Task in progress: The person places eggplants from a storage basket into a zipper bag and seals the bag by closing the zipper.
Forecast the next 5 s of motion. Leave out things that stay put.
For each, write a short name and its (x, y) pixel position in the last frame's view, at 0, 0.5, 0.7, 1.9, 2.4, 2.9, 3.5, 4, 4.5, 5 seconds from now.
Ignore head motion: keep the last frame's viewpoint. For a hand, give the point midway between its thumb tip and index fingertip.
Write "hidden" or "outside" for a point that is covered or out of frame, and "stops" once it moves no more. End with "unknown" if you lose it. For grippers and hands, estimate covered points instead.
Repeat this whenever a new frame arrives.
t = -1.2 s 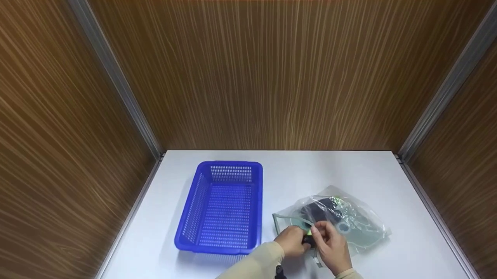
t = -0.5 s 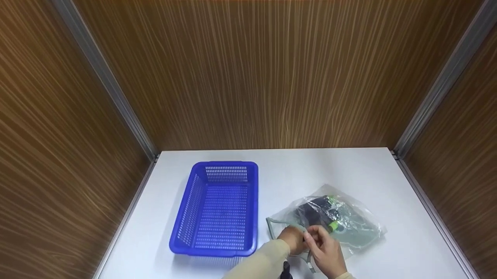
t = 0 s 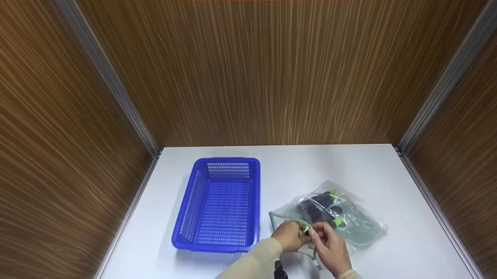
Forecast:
clear green zipper bag: (332, 218) (333, 218) (333, 218) (330, 218) (328, 218) (328, 217) (328, 216) (328, 216) (333, 215) (344, 214)
dark purple eggplant: (306, 229) (309, 232) (309, 230) (309, 230) hidden hidden (313, 229) (316, 229) (324, 230) (334, 224)
left hand: (312, 234) (313, 252) (315, 256) (313, 240) (313, 240) (317, 245) (317, 242) (309, 239) (303, 236) (295, 233)
right hand: (315, 227) (318, 225) (317, 226) (319, 249) (320, 246) (319, 246) (323, 246) (334, 241) (348, 237) (378, 229)

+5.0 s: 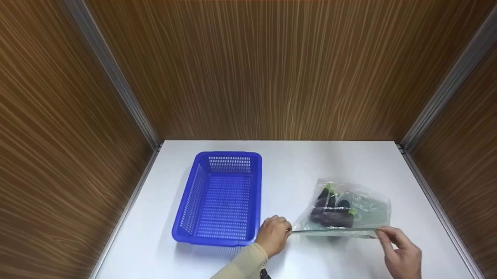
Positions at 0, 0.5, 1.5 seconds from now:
clear green zipper bag: (346, 211) (345, 213) (323, 212)
left hand: (296, 229) (298, 236) (294, 249)
right hand: (380, 227) (386, 228) (364, 228)

